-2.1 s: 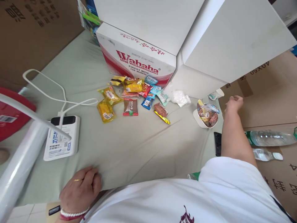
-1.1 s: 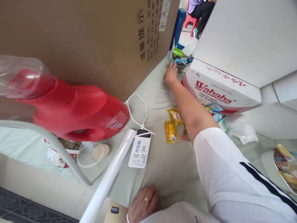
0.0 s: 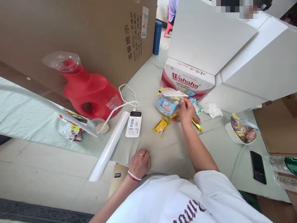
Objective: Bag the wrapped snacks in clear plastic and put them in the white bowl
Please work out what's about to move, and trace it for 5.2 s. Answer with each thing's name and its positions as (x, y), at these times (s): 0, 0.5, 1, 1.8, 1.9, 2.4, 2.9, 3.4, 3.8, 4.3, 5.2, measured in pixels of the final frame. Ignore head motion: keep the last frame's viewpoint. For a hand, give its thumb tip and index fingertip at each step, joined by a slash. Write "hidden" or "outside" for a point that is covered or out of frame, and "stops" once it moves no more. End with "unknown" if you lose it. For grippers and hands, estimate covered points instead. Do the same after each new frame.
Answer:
clear round plastic bowl: (169, 103) (190, 93) (218, 139) (221, 139) stops
bunch of assorted snack packets: (168, 102) (179, 97) (181, 100) stops
white bowl filled with snacks: (241, 131) (241, 131) (241, 131) (240, 129) (239, 129) (239, 129) (245, 130) (247, 127) (256, 126) (251, 126) (251, 126)
clear plastic sheet: hidden hidden hidden hidden hidden hidden hidden hidden hidden (237, 120) (180, 145)
left hand: (147, 155)/(149, 156) (161, 143)/(162, 133) (163, 126)/(161, 122) (155, 143)/(156, 140) (156, 142)/(156, 140) (156, 143)/(156, 140) (156, 143)/(156, 140) (156, 143)/(156, 140) (155, 144)/(156, 141) (154, 158)/(154, 155) (183, 151)/(177, 151)
right hand: (182, 100)/(181, 99) (195, 102)/(201, 105) (221, 155)/(217, 151) (250, 122)/(250, 119) (250, 125)/(249, 123) (244, 124)/(245, 121) (238, 128)/(235, 125) (238, 132)/(246, 120) (237, 117)/(237, 112) (234, 122)/(235, 123) (182, 153)/(183, 153)

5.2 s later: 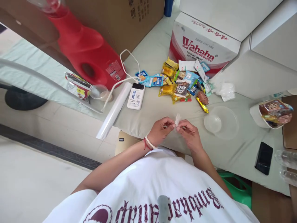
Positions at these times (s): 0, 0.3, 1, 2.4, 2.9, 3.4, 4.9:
clear plastic sheet: (177, 120) (188, 123) (179, 123) (170, 120) (173, 126) (180, 131) (171, 125)
left hand: (178, 126)/(173, 126) (171, 122)/(167, 125) (169, 127)/(165, 123) (167, 112)/(160, 112) (161, 111)/(159, 109) (177, 120)/(175, 122) (164, 119)/(160, 118)
right hand: (177, 128)/(179, 129) (190, 125)/(191, 126) (191, 127)/(192, 128) (176, 120)/(175, 118) (184, 121)/(185, 122) (186, 123)/(186, 126) (182, 134)/(182, 131)

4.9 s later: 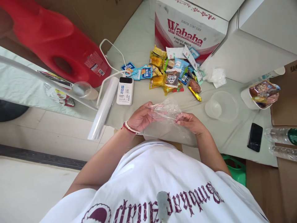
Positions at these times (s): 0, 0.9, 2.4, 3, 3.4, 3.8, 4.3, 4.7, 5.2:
clear plastic sheet: (165, 116) (176, 115) (173, 114) (175, 112) (181, 112) (178, 119) (185, 121) (172, 125) (168, 120)
left hand: (156, 111)/(152, 110) (170, 112)/(166, 117) (174, 123)/(173, 127) (170, 122)/(168, 125) (177, 123)/(175, 127) (156, 124)/(154, 120) (175, 111)/(173, 115) (166, 115)/(160, 124) (150, 110)/(153, 117)
right hand: (177, 123)/(176, 121) (187, 107)/(184, 108) (183, 123)/(183, 124) (182, 129)/(183, 131) (188, 129)/(187, 122) (194, 114)/(193, 117) (199, 122)/(197, 125) (182, 136)/(184, 128) (188, 119)/(187, 121)

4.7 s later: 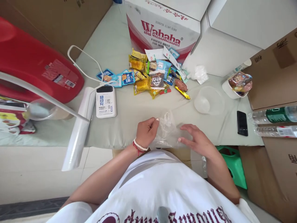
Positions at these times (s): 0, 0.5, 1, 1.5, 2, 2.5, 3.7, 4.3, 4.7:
clear plastic sheet: (167, 129) (160, 124) (165, 129) (171, 125) (164, 122) (165, 121) (163, 123) stops
brown and white snack packet: (157, 81) (157, 81) (157, 81) (157, 81) (157, 81) (157, 81) (158, 79) (158, 120) (160, 118)
left hand: (158, 120)/(154, 130) (140, 118)/(144, 124) (146, 108)/(147, 111) (151, 104)/(152, 108) (141, 102)/(142, 108) (149, 119)/(150, 109) (149, 120)/(147, 107) (148, 119)/(147, 108) (147, 118)/(143, 105)
right hand: (179, 138)/(179, 129) (181, 120)/(181, 121) (186, 124)/(186, 127) (193, 127)/(191, 129) (184, 106)/(182, 109) (184, 105)/(183, 108) (157, 81)/(161, 78) (161, 129)/(162, 124) (177, 98)/(175, 98)

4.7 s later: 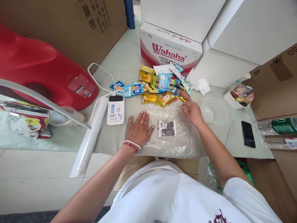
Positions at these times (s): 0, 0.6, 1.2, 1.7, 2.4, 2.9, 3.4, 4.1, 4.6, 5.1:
clear plastic sheet: (169, 131) (169, 131) (169, 131) (169, 133) (167, 127) (166, 124) (166, 125) (170, 126) (175, 127) (158, 125)
brown and white snack packet: (167, 128) (167, 128) (167, 128) (167, 128) (167, 128) (167, 128) (167, 128) (166, 123) (172, 126) (159, 124)
small yellow and white snack packet: hidden (180, 87) (161, 130) (167, 131) (167, 131) (167, 131) (167, 131) (166, 129) (171, 129) (156, 129)
left hand: (153, 126)/(149, 114) (153, 126)/(150, 114) (148, 126)/(147, 113) (145, 132)/(148, 123) (144, 124)/(151, 118) (148, 122)/(147, 129) (150, 120)/(144, 114) (159, 122)/(159, 124) (167, 126)/(168, 128) (155, 123)/(153, 118)
right hand: (182, 108)/(180, 108) (181, 86)/(182, 83) (164, 133)/(159, 124) (179, 151)/(174, 149) (177, 124)/(178, 128) (178, 123)/(179, 125) (167, 111)/(167, 108) (174, 134)/(162, 131) (186, 125)/(186, 125) (158, 129)/(157, 123)

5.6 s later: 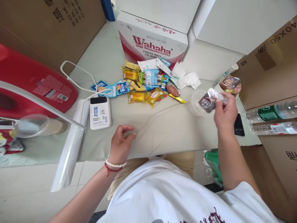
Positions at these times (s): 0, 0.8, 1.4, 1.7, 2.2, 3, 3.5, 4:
clear plastic sheet: (210, 100) (203, 105) (198, 109) stops
brown and white snack packet: (207, 103) (202, 106) (198, 109) stops
translucent plastic sheet: hidden (178, 74) (165, 133) (162, 134) (162, 136) (156, 128) (165, 124) (172, 136)
left hand: (136, 132)/(132, 129) (130, 144)/(133, 145) (162, 126)/(159, 130) (159, 127)/(154, 131) (157, 135)/(157, 134) (132, 124)/(126, 118) (171, 135)/(167, 140) (170, 137)/(169, 138)
right hand: (216, 99)/(219, 94) (178, 75)/(180, 81) (171, 128)/(174, 131) (170, 131)/(169, 129) (166, 136)/(165, 127) (183, 141)/(180, 140) (174, 149)/(169, 148) (172, 137)/(172, 137)

